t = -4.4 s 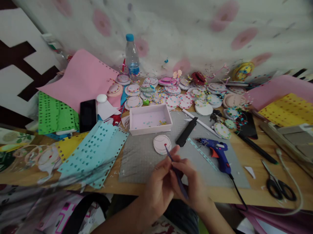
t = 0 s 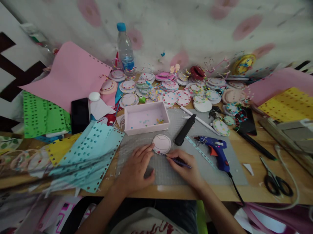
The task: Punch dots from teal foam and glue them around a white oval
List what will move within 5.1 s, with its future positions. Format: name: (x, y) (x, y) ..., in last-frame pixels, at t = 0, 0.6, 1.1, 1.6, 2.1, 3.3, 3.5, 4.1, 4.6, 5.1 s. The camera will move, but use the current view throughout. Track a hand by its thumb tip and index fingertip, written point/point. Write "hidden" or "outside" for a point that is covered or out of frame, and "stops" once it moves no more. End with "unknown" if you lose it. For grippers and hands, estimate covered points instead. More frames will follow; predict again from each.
purple tweezers: (177, 161) (187, 157) (190, 159) (228, 141) (163, 124) (154, 126) (153, 125) (187, 139) (181, 167) (187, 174)
white foam oval: (161, 144) (160, 158) stops
left hand: (151, 169)/(155, 158) (158, 173)/(162, 167) unknown
right hand: (169, 160)/(168, 159) (180, 152)/(182, 156) (183, 154)/(185, 156) (203, 141)/(203, 135) (158, 127)/(160, 123) (152, 128)/(155, 129) (151, 127)/(155, 128) (171, 139)/(181, 143) (171, 166)/(182, 176) (175, 171)/(188, 178)

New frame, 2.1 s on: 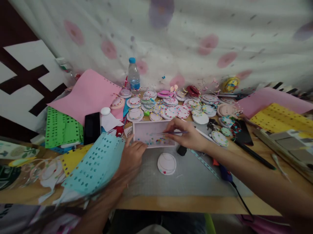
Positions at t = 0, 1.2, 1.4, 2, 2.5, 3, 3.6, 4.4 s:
purple tweezers: (170, 133) (160, 136) (159, 136) (190, 145) (188, 169) (193, 175) (206, 174) (177, 181)
tiny green foam dot: hidden hidden hidden hidden (162, 162) (162, 166) (176, 165) (165, 165)
left hand: (141, 148)/(150, 147) (141, 147)/(150, 144) (142, 146)/(150, 143) (143, 142)/(150, 136) (159, 164)/(162, 162) (160, 167)/(162, 170) (163, 174)/(167, 171) (168, 175)/(177, 182)
right hand: (166, 136)/(166, 133) (159, 138)/(161, 139) (158, 137)/(162, 138) (177, 145)/(186, 149) (179, 168)/(189, 176) (182, 174)/(194, 178) (195, 172)/(210, 177) (179, 182)/(174, 188)

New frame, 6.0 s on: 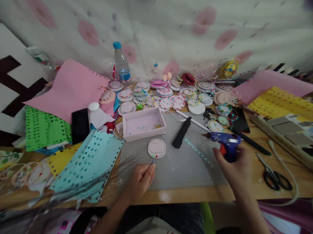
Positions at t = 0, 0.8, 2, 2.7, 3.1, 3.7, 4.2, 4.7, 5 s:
purple tweezers: (148, 169) (151, 170) (151, 185) (173, 181) (175, 170) (173, 171) (181, 170) (182, 170) (183, 169)
blue hot glue gun: (228, 142) (184, 153) (216, 150) stops
tiny green foam dot: (155, 157) (156, 157) (155, 159) (161, 157) (160, 157) (160, 156) (159, 158) (159, 160) (159, 161)
left hand: (155, 165)/(150, 183) (158, 166)/(150, 184) (158, 165)/(158, 185) (163, 167)/(162, 182) (147, 170)/(154, 159) (154, 173)/(159, 158) (156, 174)/(160, 158) (156, 174)/(161, 159) (136, 158)/(139, 149)
right hand: (214, 149)/(228, 147) (181, 160)/(187, 155) (208, 161)/(220, 155) (170, 178)/(173, 183) (172, 163)/(178, 170) (169, 167)/(174, 171) (178, 163)/(184, 171) (180, 163)/(186, 170) (181, 163)/(187, 169)

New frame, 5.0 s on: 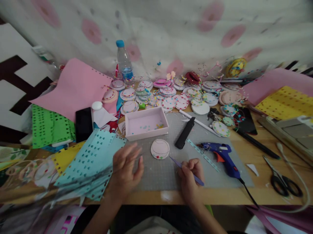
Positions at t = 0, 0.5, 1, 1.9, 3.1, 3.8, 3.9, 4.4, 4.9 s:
purple tweezers: (186, 170) (208, 157) (174, 129) (149, 129) (193, 175) (191, 178) (172, 184) (152, 173) (150, 175)
blue hot glue gun: (223, 153) (223, 153) (223, 153) (223, 153) (223, 153) (223, 153) (223, 153) (223, 153) (207, 155)
tiny teal foam dot: hidden hidden hidden hidden (160, 168) (159, 164) (157, 165) (141, 153) (147, 151)
left hand: (139, 158)/(142, 149) (132, 144)/(139, 144) (133, 144)/(139, 144) (134, 144)/(138, 145) (159, 170)/(167, 175) (157, 169)/(165, 176) (159, 171)/(168, 182) (149, 159)/(157, 172) (153, 157)/(154, 172)
right hand: (183, 164)/(190, 170) (208, 150)/(202, 146) (164, 130)/(164, 125) (148, 131)/(149, 130) (184, 172)/(200, 172) (184, 177)/(201, 188) (178, 190)/(174, 201) (189, 179)/(188, 168) unknown

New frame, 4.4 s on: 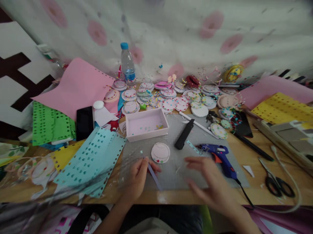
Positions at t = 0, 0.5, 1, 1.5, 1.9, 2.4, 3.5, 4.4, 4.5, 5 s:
purple tweezers: (152, 172) (151, 174) (152, 182) (153, 183) (153, 183) (154, 184) (193, 176) (188, 170) (185, 168) (186, 170)
blue hot glue gun: (219, 154) (205, 155) (191, 157) (190, 157) (190, 157) (222, 156) stops
tiny teal foam dot: (141, 152) (148, 150) (160, 158) (162, 160) (162, 160) (160, 160) (173, 156) (165, 160) stops
left hand: (150, 158)/(158, 171) (154, 156)/(155, 171) (160, 166)/(155, 183) (161, 168)/(156, 184) (161, 169)/(156, 185) (161, 168)/(158, 186) (163, 165)/(174, 162) (156, 170)/(161, 155) (157, 169)/(162, 154) (156, 171)/(161, 159)

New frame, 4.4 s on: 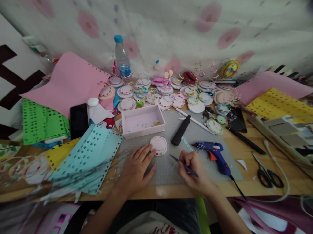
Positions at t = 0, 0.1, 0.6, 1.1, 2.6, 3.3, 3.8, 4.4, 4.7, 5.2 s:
purple tweezers: (184, 166) (180, 163) (182, 166) (178, 163) (177, 162) (198, 150) (177, 131) (154, 125) (152, 127) (154, 124)
white foam oval: (158, 146) (159, 146) (159, 149) (159, 149) (159, 149) (154, 151) stops
pale pink rectangular tray: (143, 121) (143, 121) (143, 121) (143, 121) (143, 121) (143, 121) (144, 126) stops
left hand: (153, 166)/(157, 152) (153, 166)/(158, 151) (152, 167)/(158, 156) (151, 166)/(158, 156) (151, 167)/(157, 156) (138, 151)/(143, 144) (132, 143)/(140, 141) stops
right hand: (179, 164)/(186, 166) (177, 162)/(183, 164) (178, 163)/(184, 165) (175, 162)/(180, 164) (173, 161)/(178, 162) (193, 148)/(197, 147) (172, 132)/(169, 129) (151, 124)/(148, 126) (150, 126)/(148, 128) (151, 124)/(149, 126)

